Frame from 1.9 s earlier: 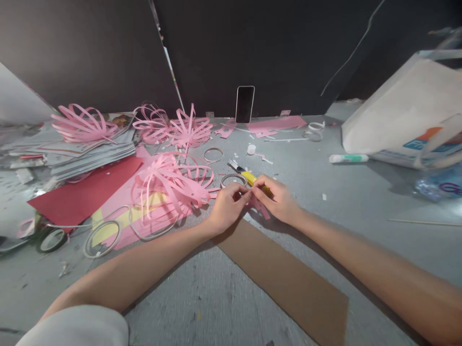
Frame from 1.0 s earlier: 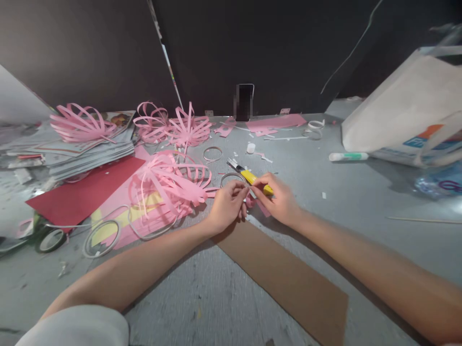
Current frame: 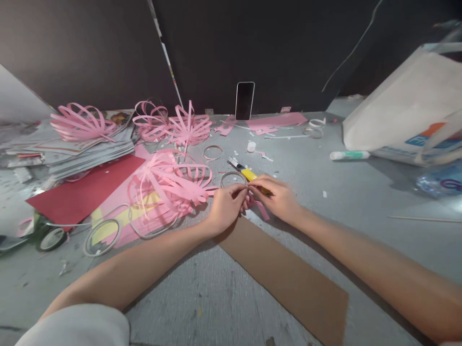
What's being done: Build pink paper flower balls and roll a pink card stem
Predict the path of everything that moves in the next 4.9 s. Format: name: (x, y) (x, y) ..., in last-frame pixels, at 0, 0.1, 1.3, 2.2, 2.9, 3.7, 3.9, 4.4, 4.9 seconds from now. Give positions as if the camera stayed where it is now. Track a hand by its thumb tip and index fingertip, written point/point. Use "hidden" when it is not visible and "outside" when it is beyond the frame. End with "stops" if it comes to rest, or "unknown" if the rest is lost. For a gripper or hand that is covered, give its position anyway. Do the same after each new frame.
pink paper flower ball: (170, 185) (170, 185) (170, 185) (170, 185) (170, 185) (170, 185) (166, 174) (173, 182) (181, 183)
left hand: (249, 189)/(252, 197) (248, 189)/(253, 197) (250, 189)/(253, 198) (252, 185)/(254, 188) (251, 187)/(254, 187) (166, 137)/(166, 138) (150, 151)/(146, 152) (163, 157)/(162, 159) (174, 166)/(185, 148)
right hand: (252, 189)/(247, 188) (252, 189)/(246, 189) (252, 188)/(249, 189) (267, 176)/(258, 179) (252, 189)/(251, 194) (212, 180)/(221, 181) (192, 174)/(197, 173) (193, 169)/(199, 173) (196, 177)/(203, 182)

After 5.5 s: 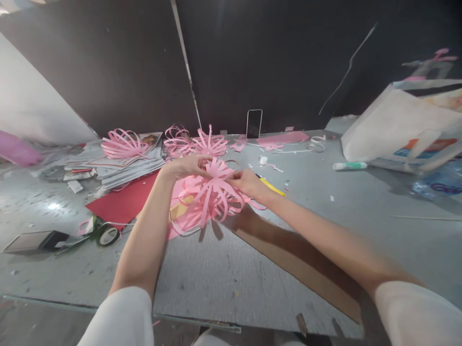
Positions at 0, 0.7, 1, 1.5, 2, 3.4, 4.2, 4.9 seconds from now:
left hand: (213, 178)/(217, 164) (215, 180)/(219, 167) (214, 178)/(218, 167) (215, 178)/(218, 167) (216, 180)/(217, 170) (215, 177)/(209, 169) stops

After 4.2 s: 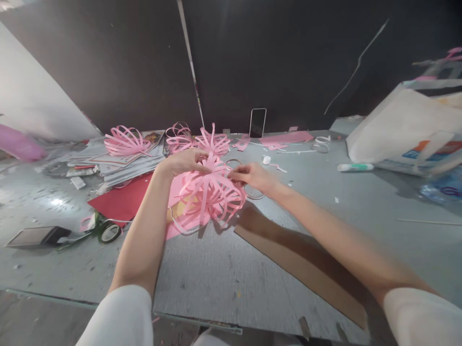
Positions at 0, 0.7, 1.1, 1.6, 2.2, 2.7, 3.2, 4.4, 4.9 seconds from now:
left hand: (212, 173)/(212, 167) (212, 174)/(215, 168) (212, 174)/(216, 167) (211, 171)/(219, 160) (211, 172)/(220, 161) (211, 171)/(219, 160) stops

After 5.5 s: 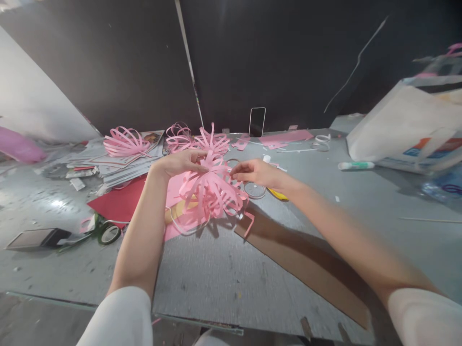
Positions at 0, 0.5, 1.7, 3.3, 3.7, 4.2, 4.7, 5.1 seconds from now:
left hand: (210, 171)/(218, 163) (211, 171)/(217, 164) (211, 168)/(215, 163) (204, 161)/(202, 162) (205, 161)/(203, 162) unknown
right hand: (231, 179)/(230, 177) (233, 176)/(231, 176) (279, 182)/(275, 186) stops

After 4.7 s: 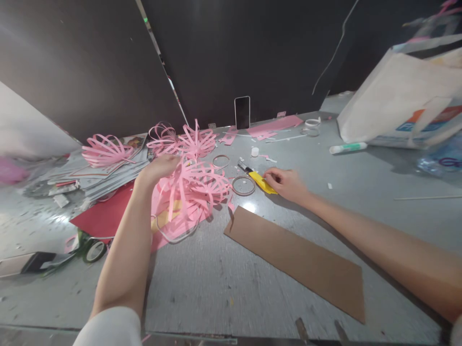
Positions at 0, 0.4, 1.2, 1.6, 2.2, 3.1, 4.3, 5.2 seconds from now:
thin white tape roll: (243, 185) (243, 185) (243, 185) (243, 185) (243, 185) (243, 185) (252, 191) (263, 190)
right hand: (266, 176)/(264, 181) (265, 176)/(265, 182) (264, 177)/(263, 182) (264, 178)/(263, 182) (261, 180)/(257, 167) (262, 180)/(256, 175) (261, 191)/(249, 184) (264, 185)/(257, 182)

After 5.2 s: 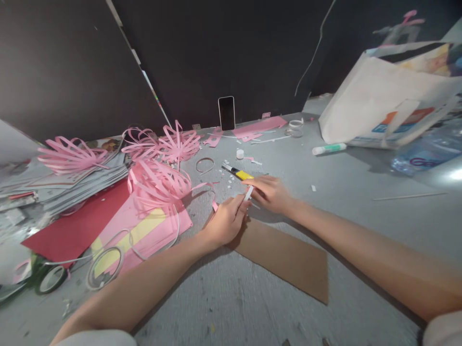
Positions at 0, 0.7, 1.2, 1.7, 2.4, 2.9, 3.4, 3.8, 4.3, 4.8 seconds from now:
left hand: (246, 201)/(249, 210) (242, 210)/(250, 213) (246, 209)/(251, 213) (241, 213)/(251, 210) (250, 203)/(249, 213) (248, 201)/(249, 209) (246, 200)/(247, 208) (249, 209)/(256, 215) (250, 214)/(260, 211) (253, 209)/(254, 219)
right hand: (248, 190)/(241, 187) (247, 190)/(244, 191) (247, 189)/(246, 193) (246, 191)/(241, 188) (247, 189)/(242, 186) (248, 189)/(243, 190) (248, 190)/(244, 192) (250, 191)/(245, 196) (249, 193)/(241, 191) (249, 187)/(245, 193)

